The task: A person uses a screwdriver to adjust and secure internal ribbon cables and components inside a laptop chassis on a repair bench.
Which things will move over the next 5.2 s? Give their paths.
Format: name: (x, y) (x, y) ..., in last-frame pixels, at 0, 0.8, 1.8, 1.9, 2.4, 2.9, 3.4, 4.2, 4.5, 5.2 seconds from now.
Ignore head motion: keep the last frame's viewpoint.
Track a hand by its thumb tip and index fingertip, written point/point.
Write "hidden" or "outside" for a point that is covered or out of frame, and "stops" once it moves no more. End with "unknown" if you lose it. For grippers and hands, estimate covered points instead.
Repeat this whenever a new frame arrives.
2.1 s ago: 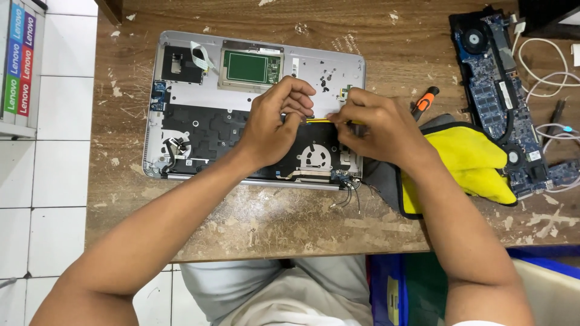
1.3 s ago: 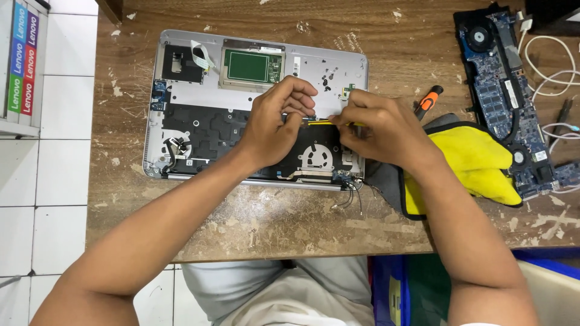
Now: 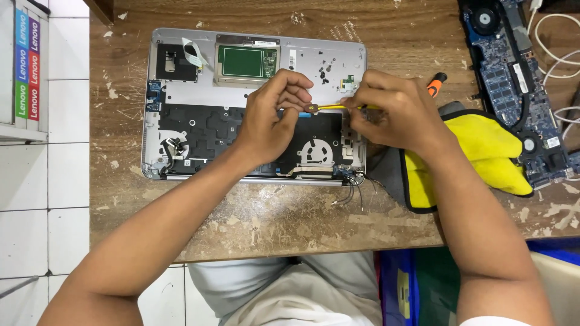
small yellow-handled brush: (339, 107) (324, 111) (331, 108) (330, 108) (324, 109) (338, 110) (336, 123) (320, 108) (320, 107) (324, 102)
right hand: (352, 111)/(354, 113) (341, 114)/(344, 120) (346, 113)/(347, 117) (344, 113)/(345, 117) (343, 113)/(342, 117) (351, 117)/(357, 118) (353, 128)/(352, 132) (334, 104)/(342, 117) (334, 103)/(344, 117) (335, 99)/(346, 112)

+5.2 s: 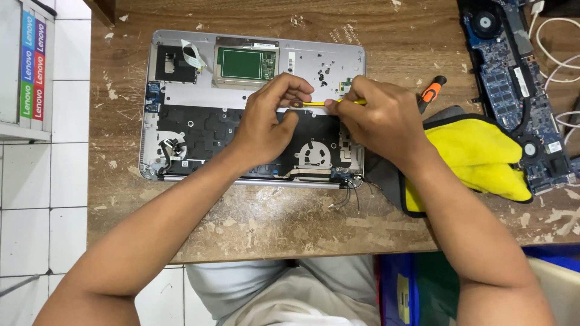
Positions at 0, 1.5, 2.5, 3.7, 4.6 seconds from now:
right hand: (334, 101)/(345, 115) (333, 108)/(336, 118) (342, 107)/(353, 118) (334, 103)/(344, 115) (332, 116)/(340, 122)

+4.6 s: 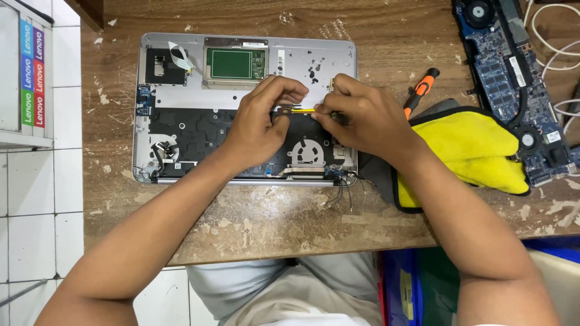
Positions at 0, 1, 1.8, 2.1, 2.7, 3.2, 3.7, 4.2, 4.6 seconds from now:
small yellow-handled brush: (313, 110) (314, 111) (323, 110) (323, 110) (320, 116) (321, 123) (315, 120) (312, 126) (315, 122)
left hand: (278, 115)/(305, 92) (277, 114)/(304, 93) (277, 116)/(304, 94) (277, 116)/(304, 94) (280, 116)/(306, 95) (274, 112)/(304, 95) (276, 101)/(305, 95) stops
right hand: (322, 113)/(330, 118) (326, 114)/(329, 117) (335, 115)/(342, 115) (335, 114)/(339, 116) (330, 121)/(338, 122) (331, 123)/(338, 125) (323, 125)/(333, 127) (320, 131)/(329, 132) (324, 126)/(334, 128)

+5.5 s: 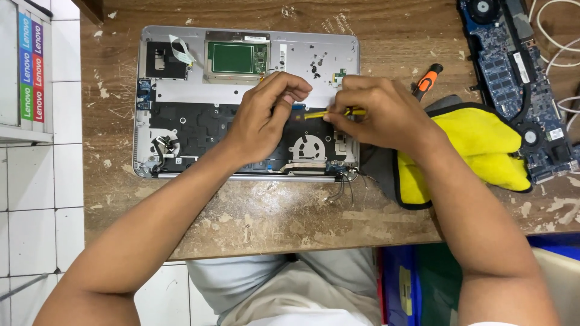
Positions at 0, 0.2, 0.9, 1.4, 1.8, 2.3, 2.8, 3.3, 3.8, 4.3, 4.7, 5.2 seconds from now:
small yellow-handled brush: (324, 114) (324, 119) (327, 123) (328, 127) (326, 124) (325, 120) (322, 109) (318, 106) (323, 107) (328, 105) (323, 104) (318, 114)
right hand: (334, 119)/(340, 119) (335, 119)/(340, 119) (335, 126)/(340, 123) (337, 128)/(343, 128) (335, 127)/(341, 125) (331, 121)/(337, 121) (330, 113)/(338, 111) (325, 108)/(331, 112) (328, 112)/(334, 111) (333, 105)/(342, 106) (326, 107)/(340, 107) (325, 114)/(336, 119)

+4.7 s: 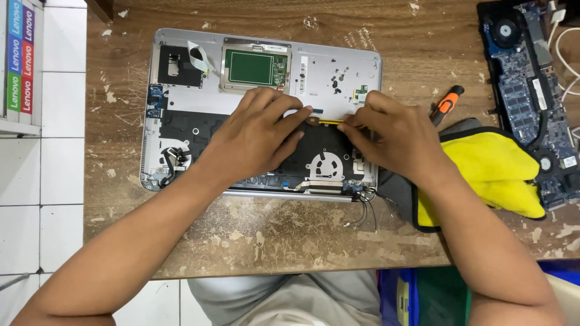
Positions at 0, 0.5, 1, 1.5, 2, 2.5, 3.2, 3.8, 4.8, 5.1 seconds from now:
small yellow-handled brush: (339, 122) (335, 132) (343, 131) (343, 138) (347, 126) (347, 125) (347, 134) (346, 129) (348, 135) (348, 129)
right hand: (342, 126)/(357, 126) (342, 133)/(353, 139) (351, 135)/(360, 138) (353, 139)/(359, 142) (357, 129)/(364, 130) (354, 129)/(359, 129) (355, 137)/(360, 135) (352, 134)/(358, 134) (355, 139)/(362, 138) (356, 135)/(363, 134)

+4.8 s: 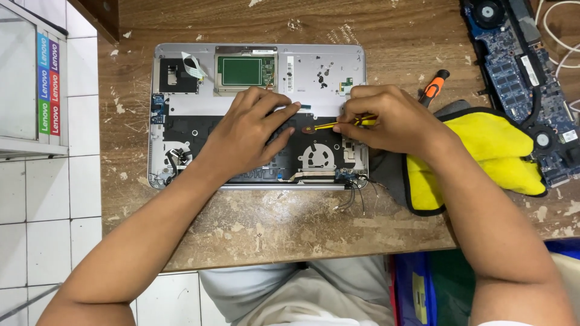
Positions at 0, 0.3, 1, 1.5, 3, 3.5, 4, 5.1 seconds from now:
right hand: (342, 128)/(348, 126) (342, 125)/(349, 123) (342, 123)/(349, 123) (343, 127)/(348, 125) (343, 126)/(345, 124) (343, 134)/(346, 133) (342, 129)/(347, 127) (329, 126)/(340, 127)

